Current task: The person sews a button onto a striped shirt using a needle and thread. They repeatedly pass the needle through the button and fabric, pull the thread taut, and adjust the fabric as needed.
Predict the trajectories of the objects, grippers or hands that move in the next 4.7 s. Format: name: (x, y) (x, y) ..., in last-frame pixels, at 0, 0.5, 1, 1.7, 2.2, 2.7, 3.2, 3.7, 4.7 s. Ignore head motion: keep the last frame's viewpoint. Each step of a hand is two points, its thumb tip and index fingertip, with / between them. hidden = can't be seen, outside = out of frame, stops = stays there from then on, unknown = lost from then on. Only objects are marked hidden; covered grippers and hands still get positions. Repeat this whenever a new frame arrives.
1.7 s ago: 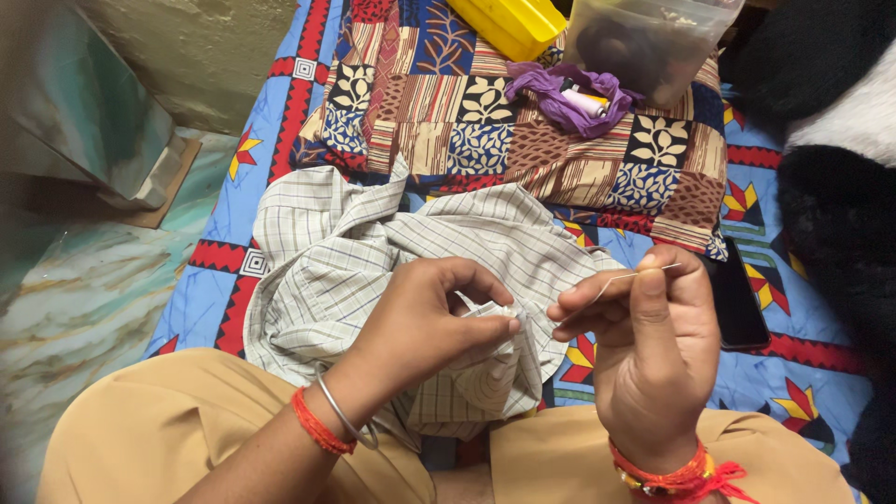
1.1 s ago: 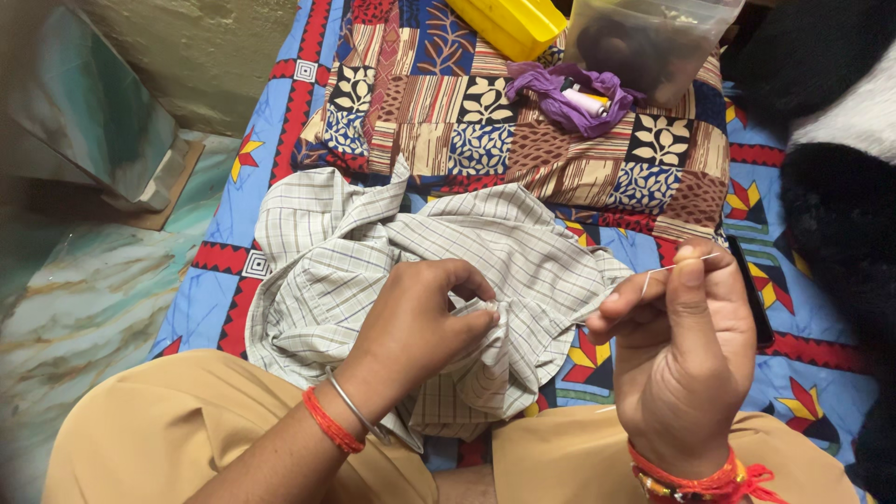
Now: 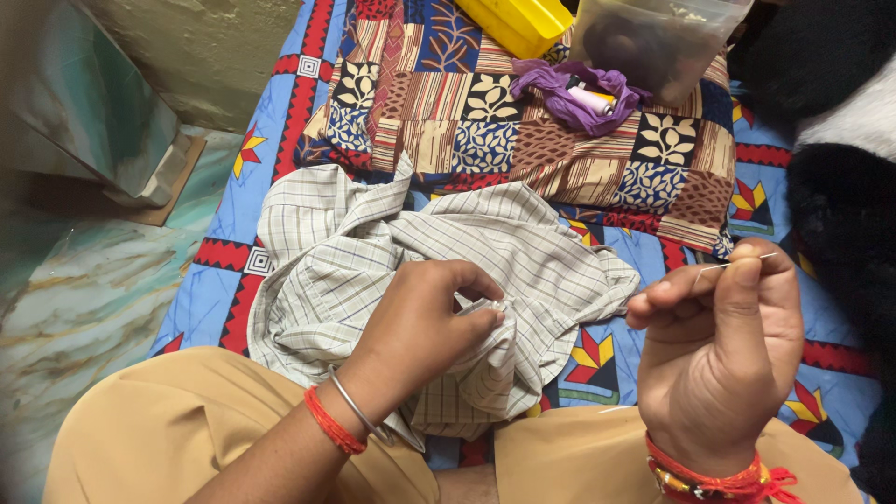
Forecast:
light grey striped shirt: (416, 287) (416, 286) (417, 287) (423, 291) (425, 296) (419, 297) (400, 299) (397, 314) (400, 296)
sewing needle with white thread: (746, 260) (678, 264) (706, 261) (688, 249) (629, 243) (570, 258) (516, 317) (537, 355) (522, 333)
left hand: (497, 316)/(493, 297) (497, 312)/(498, 293) (488, 314)/(496, 291) (470, 260)/(467, 247) (468, 255)/(465, 242) (460, 253)/(464, 240) (432, 244)/(437, 232) (437, 247)/(443, 235) (481, 355)/(495, 342)
right hand: (754, 267)/(728, 269) (693, 268)/(675, 266) (715, 270)/(705, 274) (699, 259)/(691, 258) (642, 248)/(635, 249) (584, 262)/(575, 263) (529, 324)/(526, 317) (555, 354)/(550, 342) (556, 383)/(551, 369)

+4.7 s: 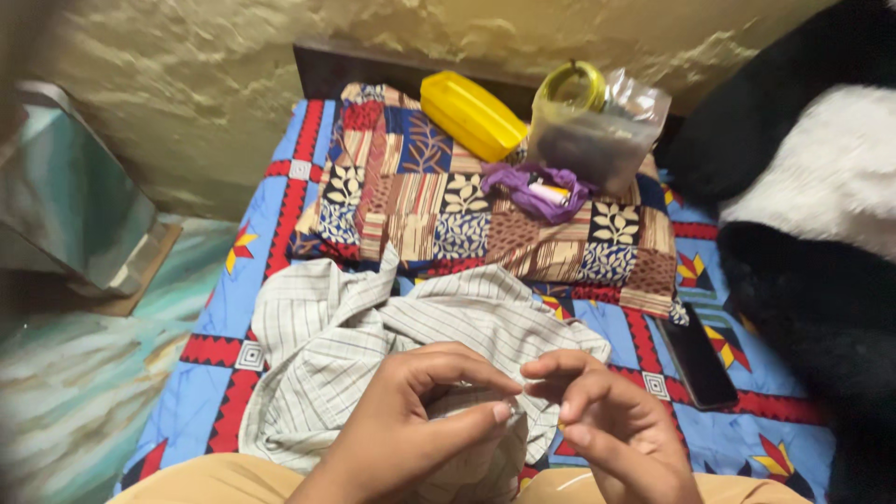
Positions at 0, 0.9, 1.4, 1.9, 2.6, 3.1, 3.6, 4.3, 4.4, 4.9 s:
light grey striped shirt: (406, 357) (416, 319) stops
sewing needle with white thread: (535, 384) (541, 419) (535, 418) (536, 420) (532, 410) (531, 395) (531, 395) (535, 392) (530, 391) (537, 400)
left hand: (497, 416)/(509, 398) (501, 407)/(510, 384) (502, 410)/(510, 388) (505, 415)/(513, 389) (499, 408)/(519, 377) (491, 399)/(526, 369) (504, 421)/(513, 379) (514, 417)/(517, 379) (514, 408)/(507, 372) (508, 433)/(515, 401)
right hand: (576, 436)/(569, 421) (582, 448)/(581, 426) (561, 442)/(557, 431) (564, 444)/(560, 433) (551, 424)/(553, 400) (532, 413)/(550, 383) (532, 411)/(535, 383) (543, 420)/(570, 382) (535, 435)/(555, 390) (536, 444)/(561, 418)

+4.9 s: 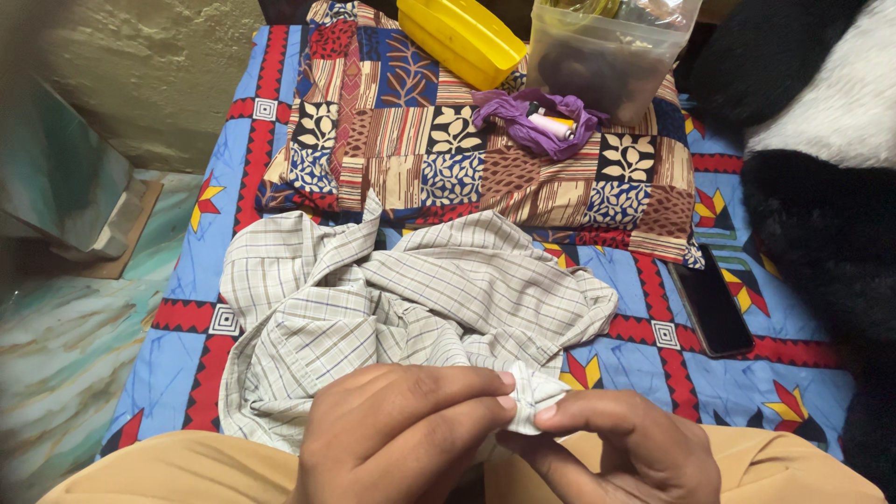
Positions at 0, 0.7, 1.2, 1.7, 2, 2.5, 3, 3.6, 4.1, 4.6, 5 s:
sewing needle with white thread: (525, 399) (544, 413) (531, 388) (664, 343) (797, 303) (785, 296) (636, 380) (550, 418) (536, 403) stops
left hand: (494, 437)/(500, 404) (496, 456)/(513, 424) (505, 416)/(516, 393) (489, 414)/(511, 392) (472, 404)/(495, 377) (448, 359)/(467, 335) (453, 325)/(461, 296) (484, 364)/(485, 315) (503, 389)/(503, 335) stops
right hand: (525, 444)/(549, 417) (520, 437)/(562, 421) (550, 409)/(539, 394) (666, 348)/(643, 329) (845, 301)/(808, 309) (805, 299)/(771, 303) (651, 385)/(616, 379) (569, 415)/(556, 392) (563, 422)/(583, 392) (562, 417)/(580, 391) (558, 416)/(576, 390)

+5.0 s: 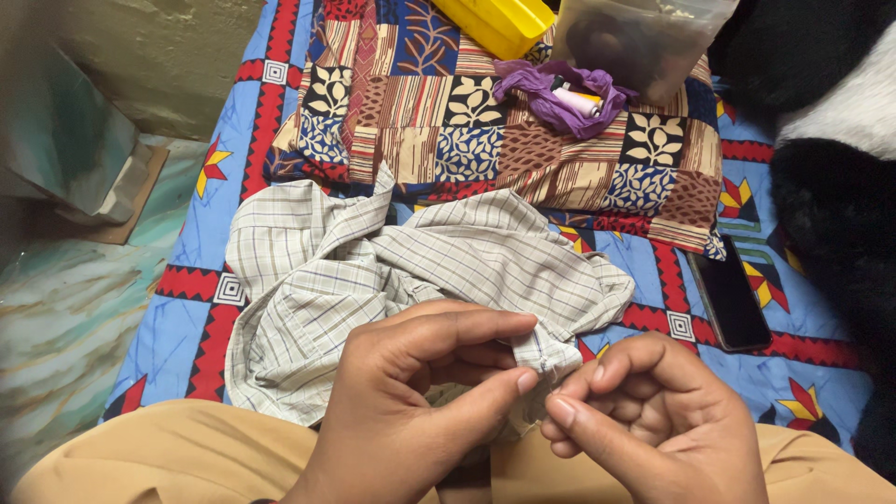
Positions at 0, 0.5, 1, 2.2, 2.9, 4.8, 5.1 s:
left hand: (521, 384)/(527, 330) (522, 384)/(526, 331) (519, 383)/(524, 336) (518, 380)/(520, 340) (505, 357)/(509, 338) (472, 312)/(469, 287) (508, 345)/(508, 319)
right hand: (576, 410)/(597, 384) (572, 405)/(604, 388) (580, 400)/(640, 413) (575, 402)/(635, 404) (561, 408)/(609, 408) (593, 501)/outside (596, 400)/(578, 366)

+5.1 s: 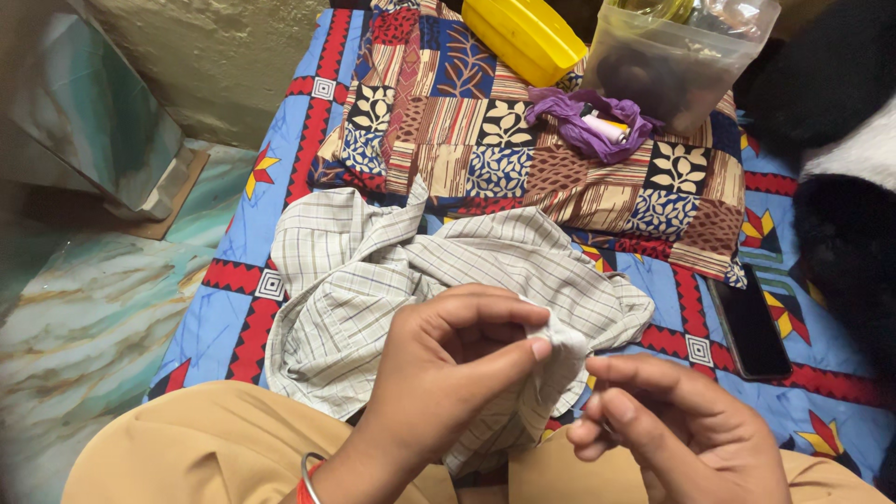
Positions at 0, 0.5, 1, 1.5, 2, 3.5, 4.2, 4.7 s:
sewing needle with white thread: (591, 391) (576, 388) (573, 381) (574, 379) (578, 378) (552, 380) stops
left hand: (541, 347)/(541, 324) (554, 369)/(558, 342) (556, 370)/(560, 343) (558, 370)/(561, 343) (556, 369)/(562, 343) (539, 348)/(542, 334) stops
right hand: (619, 408)/(602, 375) (588, 417)/(594, 391) (588, 414)/(592, 389) (589, 410)/(592, 388) (596, 405)/(597, 380) (567, 409)/(564, 389) stops

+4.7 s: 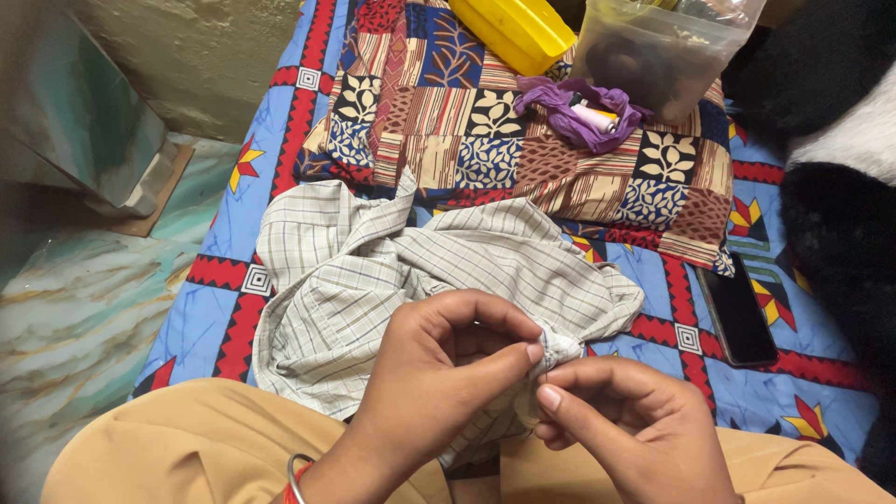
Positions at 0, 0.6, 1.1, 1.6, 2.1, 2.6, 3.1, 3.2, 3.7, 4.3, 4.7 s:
sewing needle with white thread: (543, 374) (547, 370) (547, 368) (538, 373) (541, 372) (540, 372) (541, 375) (541, 375) (548, 367) (559, 360) (582, 343)
left hand: (530, 350)/(530, 336) (531, 352)/(532, 341) (535, 354)/(534, 338) (530, 342)/(526, 329) (527, 343)/(524, 330) (529, 343)/(525, 330) (530, 342)/(529, 332) (529, 343)/(531, 331) (534, 349)/(537, 337) (541, 356)/(545, 342) (543, 364)/(547, 351)
right hand: (556, 398)/(552, 384) (562, 393)/(550, 382) (564, 389)/(551, 376) (553, 400)/(546, 376) (557, 400)/(550, 376) (559, 398)/(568, 373) (554, 399)/(568, 383) (552, 398)/(567, 381) (557, 395)/(570, 370) (551, 386)/(587, 363) (585, 364)/(580, 338)

